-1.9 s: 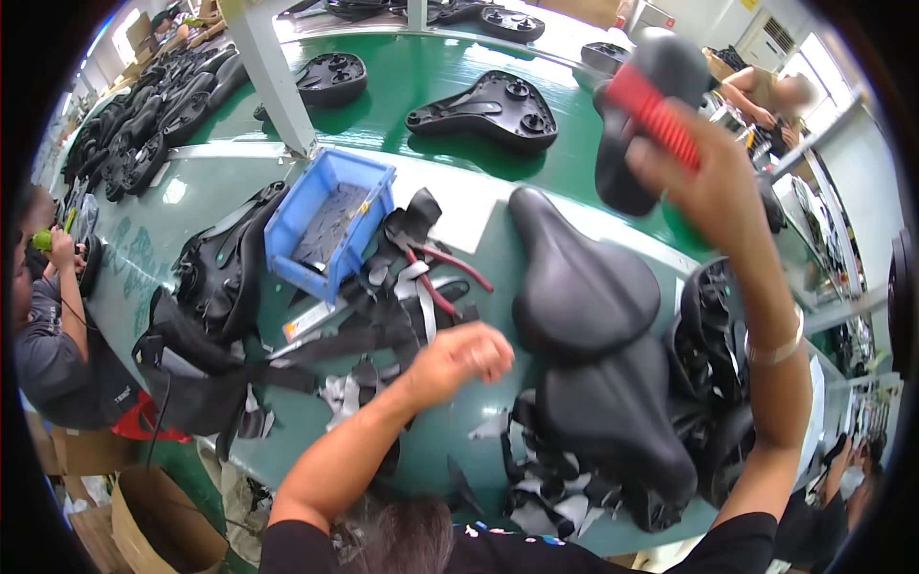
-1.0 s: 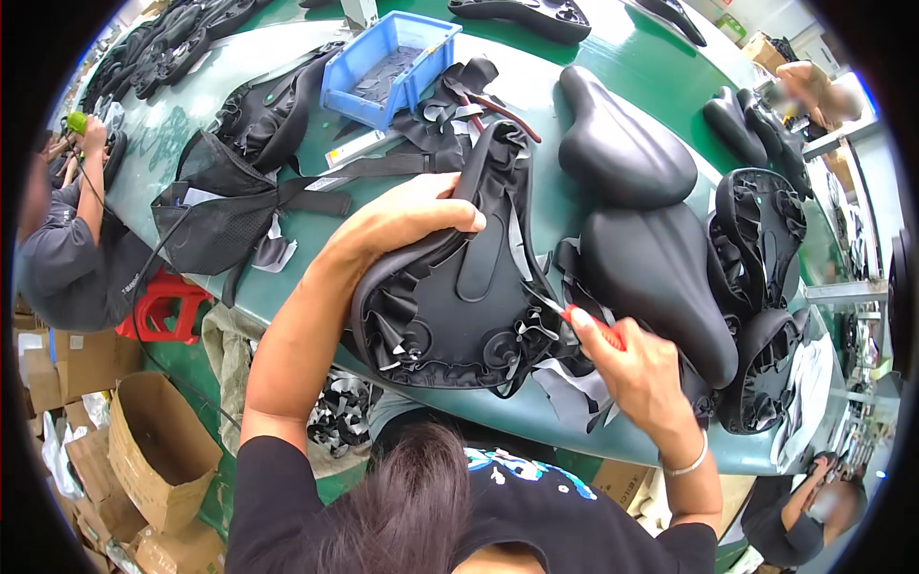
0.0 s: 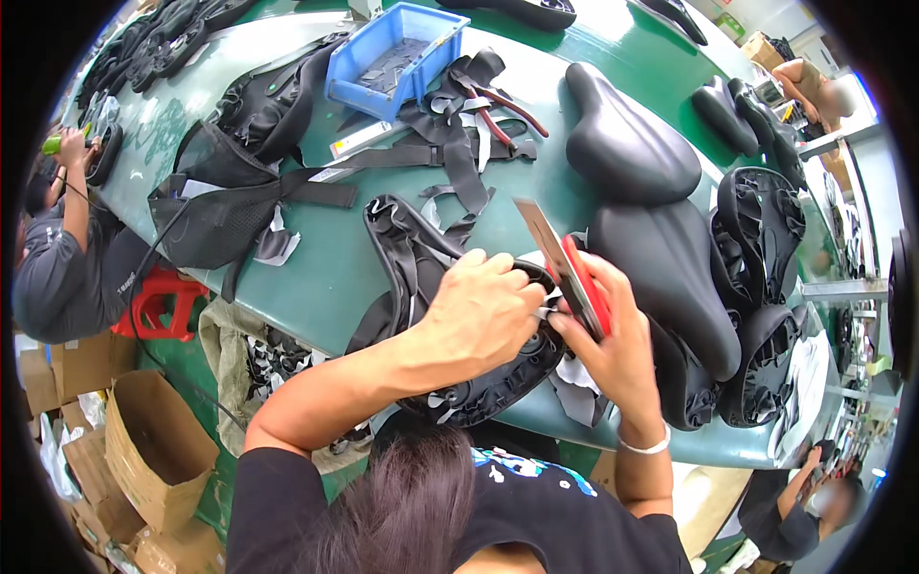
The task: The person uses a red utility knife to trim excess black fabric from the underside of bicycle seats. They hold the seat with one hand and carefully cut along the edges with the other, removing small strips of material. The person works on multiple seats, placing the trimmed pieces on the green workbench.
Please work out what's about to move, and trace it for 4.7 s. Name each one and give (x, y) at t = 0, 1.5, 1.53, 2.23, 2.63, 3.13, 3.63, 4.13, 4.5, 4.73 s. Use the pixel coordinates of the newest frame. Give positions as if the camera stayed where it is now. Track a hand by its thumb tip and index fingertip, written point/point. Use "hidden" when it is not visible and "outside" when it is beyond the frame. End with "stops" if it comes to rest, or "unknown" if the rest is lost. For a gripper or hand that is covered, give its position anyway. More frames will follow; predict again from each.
red utility knife: (574, 280) (591, 259) (591, 264) (592, 279) (574, 352) (618, 397) (780, 120) (706, 64) (530, 350) (591, 357)
black bicycle seat: (452, 330) (502, 310) (502, 319) (496, 332) (476, 356) (476, 356) outside outside stops
black bicycle seat: (722, 115) (722, 115) (722, 115) (722, 115) (722, 115) (722, 115) (722, 115) (670, 41) (552, 196) (493, 271)
black fabric strip: (546, 307) (411, 182) (388, 213) (493, 246) (426, 135) (460, 238) (573, 264) hidden hidden hidden
left hand: (532, 318)/(518, 306) (417, 204)/(471, 234) (417, 221)/(469, 254) (504, 255)/(490, 251) (349, 32)/(377, 66) (466, 243)/(440, 214) (541, 273)/(544, 262) (552, 196)/(553, 208) (440, 98)/(519, 138) (461, 199)/(477, 193)
right hand: (562, 319)/(580, 256) (617, 295)/(598, 248) (615, 292)/(592, 249) (610, 313)/(588, 263) (589, 398)/(589, 345) (597, 426)/(608, 392) (758, 109)/(759, 103) (698, 44)/(701, 47) (581, 351)/(574, 321) (583, 378)/(587, 346)

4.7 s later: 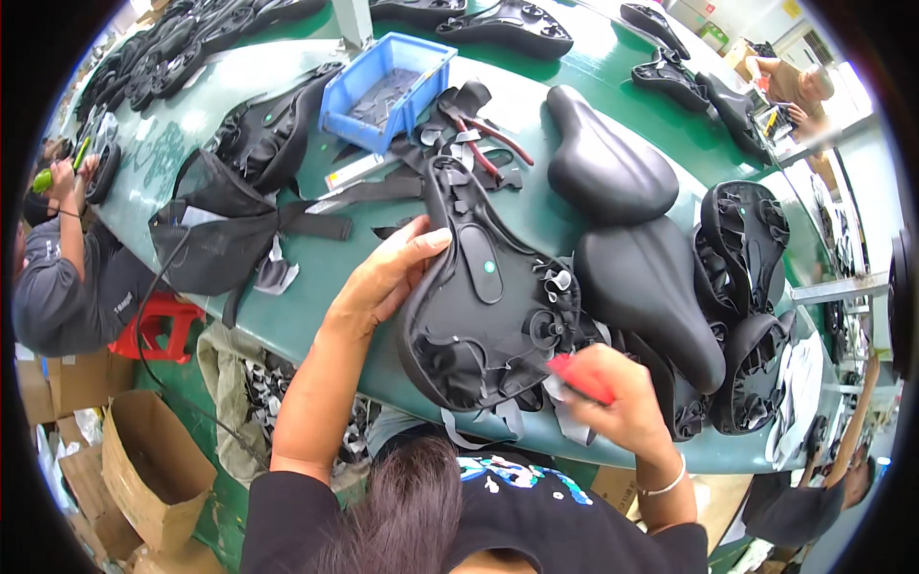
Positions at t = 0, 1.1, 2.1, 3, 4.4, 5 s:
red utility knife: (577, 377) (608, 382) (556, 309) (548, 305) (575, 335) (588, 407)
black bicycle seat: (481, 298) (450, 340) (464, 336) (470, 352) (491, 382) (491, 382)
black fabric strip: hidden hidden (413, 205) (418, 257) (365, 291) (199, 190)
left hand: (448, 231)/(464, 223) (413, 288)/(406, 261) (489, 216)/(476, 238) (476, 278)/(457, 273) (306, 235)/(308, 251) (343, 131)/(370, 153)
right hand: (571, 397)/(573, 367) (569, 407)/(594, 361) (583, 346)/(568, 302) (551, 337)/(567, 289) (601, 366)/(583, 319) (582, 437)/(598, 390)

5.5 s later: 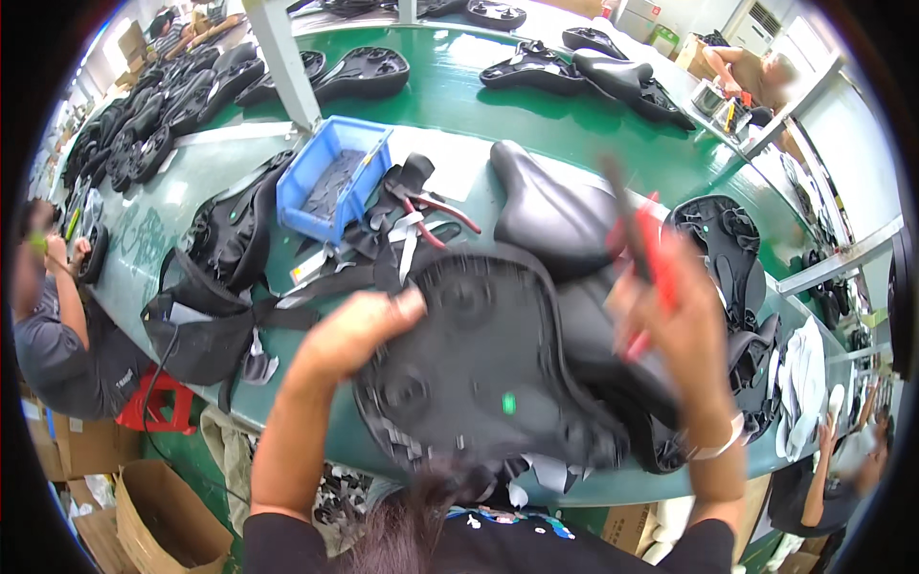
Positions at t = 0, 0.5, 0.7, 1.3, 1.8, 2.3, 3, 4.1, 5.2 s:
red utility knife: (643, 255) (645, 101) (625, 87) (806, 337) (572, 394) (544, 412) (578, 334) (518, 382) (530, 370)
black bicycle seat: (481, 366) (431, 17) (468, 10) (520, 11) hidden hidden hidden hidden hidden
black bicycle seat: (534, 70) (534, 70) (534, 62) (538, 240) (456, 412) (430, 403) (421, 420) (424, 403) (450, 439)
black bicycle seat: (610, 75) (610, 75) (599, 65) (744, 265) (713, 296) stops
black fabric strip: (402, 280) (484, 122) (472, 122) (472, 122) (472, 122) (472, 122) (472, 122) (472, 122) hidden
black fabric strip: hidden hidden hidden hidden hidden hidden hidden (446, 317) (437, 373)
left hand: (417, 296)/(429, 312) (521, 103)/(500, 84) (512, 92)/(487, 59) (401, 233)/(436, 159) (444, 347)/(424, 300) (448, 315)/(428, 261) (360, 367)/(312, 330) (442, 304)/(430, 306) (445, 388)/(425, 378)
right hand: (615, 287)/(624, 238) (629, 97)/(638, 94) (615, 72)/(624, 74) (804, 312)/(807, 287) (554, 415)/(563, 385) (567, 442)/(540, 408) (545, 365)/(570, 307) (538, 424)/(529, 378) (556, 390)/(526, 349)

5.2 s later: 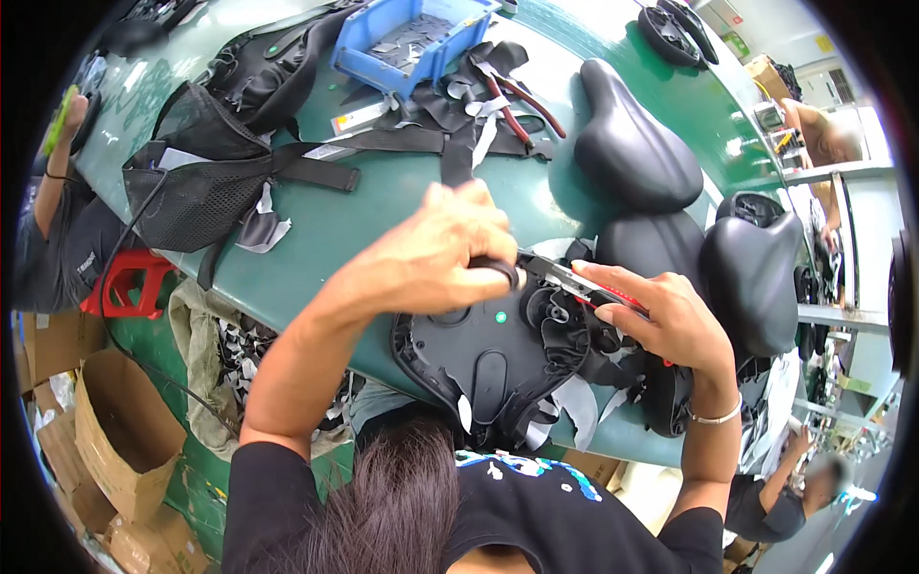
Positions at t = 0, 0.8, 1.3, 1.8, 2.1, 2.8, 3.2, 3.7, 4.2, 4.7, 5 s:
red utility knife: (589, 290) (585, 336) (576, 377) (790, 297) (775, 61) (674, 35) (660, 256) (589, 305) (614, 350) (595, 292) (583, 298)
black bicycle seat: (488, 352) (477, 343) (477, 343) (495, 94) outside outside outside hidden hidden hidden hidden
black bicycle seat: (669, 37) (669, 37) (669, 37) (669, 37) (669, 37) outside (536, 227) (475, 281) (444, 327) (463, 322) (480, 325)
black fabric strip: (495, 270) (415, 204) (449, 202) (387, 88) (563, 292) hidden hidden hidden hidden hidden hidden
left hand: (502, 289)/(480, 273) (450, 213)/(426, 222) (380, 148)/(398, 151) (416, 90)/(424, 102) (531, 307)/(560, 280) (540, 191)/(541, 189) (501, 116)/(522, 143) (532, 198)/(510, 190) (430, 256)/(423, 234) (545, 298)/(536, 277) (565, 280)/(533, 282)
right hand: (612, 318)/(590, 267) (604, 376)/(596, 315) (568, 412)/(591, 358) (769, 289)/(771, 273) (755, 53)/(761, 56) (661, 23)/(664, 28) (652, 280)/(652, 234) (603, 343)/(595, 296) (569, 381)/(610, 334) (573, 329)/(614, 267) (594, 337)/(595, 288)

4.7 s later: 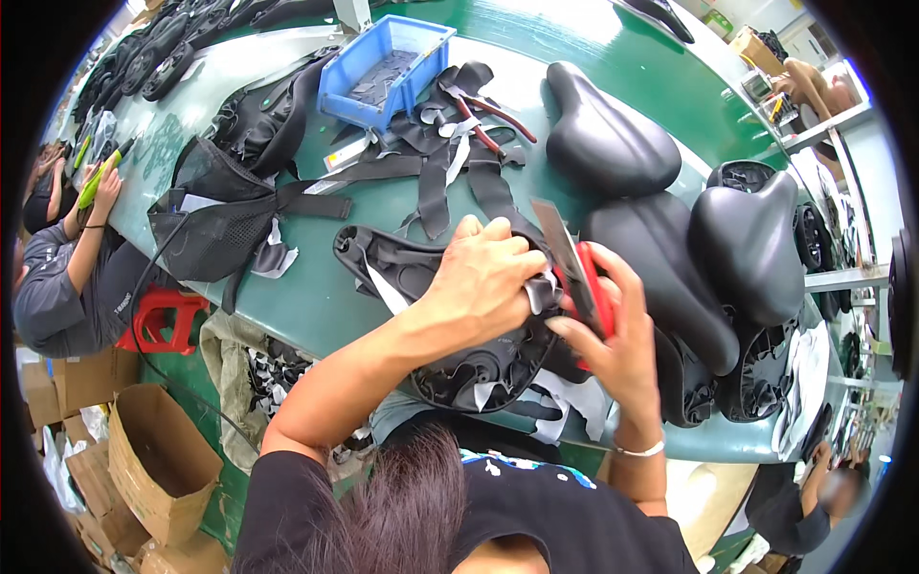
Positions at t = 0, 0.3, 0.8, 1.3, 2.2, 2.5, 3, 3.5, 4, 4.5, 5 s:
red utility knife: (577, 280) (575, 290) (572, 273) (567, 257) (579, 380) (583, 343) (578, 321) (612, 333) (661, 207) (608, 191) (591, 328)
black bicycle seat: (459, 323) (476, 324) (471, 297) (485, 341) (457, 345) (457, 345) (457, 296) (460, 301) (506, 14) (522, 31) (522, 31)
black bicycle seat: (609, 138) (609, 138) (609, 138) (609, 138) (609, 138) (609, 138) (609, 138) (609, 138) (609, 138) (600, 150) (433, 289)
black fabric strip: (540, 293) (534, 275) (522, 205) (410, 303) (410, 195) (392, 275) (400, 243) (350, 223) (392, 225) stops
left hand: (533, 293)/(522, 274) (547, 272)/(519, 279) (518, 207)/(501, 201) (346, 286)/(391, 338) (255, 65)/(276, 107) (322, 174)/(308, 156) (513, 312)/(491, 309) (361, 209)/(331, 169) (431, 44)/(453, 63) (486, 348)/(490, 330) (420, 220)/(427, 214)
right hand: (561, 319)/(593, 254) (591, 329)/(583, 279) (579, 310)/(585, 259) (589, 282)/(552, 250) (571, 415)/(584, 364) (543, 383)/(586, 321) (578, 341)/(590, 289) (574, 360)/(594, 327) (651, 193)/(657, 170) (578, 212)/(583, 191) (577, 359)/(594, 318)

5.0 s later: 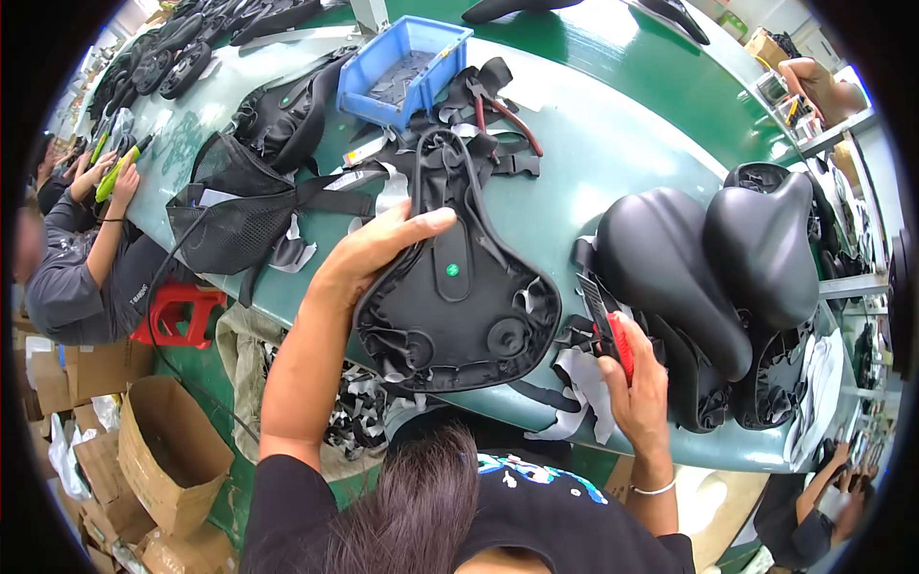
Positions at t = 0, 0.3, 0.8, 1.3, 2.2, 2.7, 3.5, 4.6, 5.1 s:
red utility knife: (610, 330) (605, 303) (570, 385) (633, 260) (637, 298) (570, 281) (597, 297) (644, 335) (594, 345)
black bicycle seat: (455, 284) (478, 276) (455, 320) (495, 315) (482, 283) (465, 252) (470, 298) (611, 40) (611, 40)
black bicycle seat: (668, 270) (668, 270) (668, 270) (668, 270) (668, 270) (668, 270) (668, 270) (499, 294) (493, 294)
small black and grey fabric scrap: hidden hidden hidden (602, 277) (700, 261) (680, 213) stops
left hand: (445, 214)/(453, 210) (532, 206)/(514, 196) (433, 247)/(424, 236) (487, 287)/(462, 230) (476, 259)/(469, 229) (441, 249)/(432, 203) (459, 339)/(418, 285) (502, 187)/(498, 186) (507, 208)/(492, 206)
right hand: (595, 361)/(614, 319) (618, 335)/(596, 289) (565, 413)/(586, 365) (594, 283)/(627, 236) (639, 306)/(651, 268) (578, 315)/(581, 259) (561, 335)/(615, 273) (634, 351)/(659, 309) (592, 392)/(602, 337)

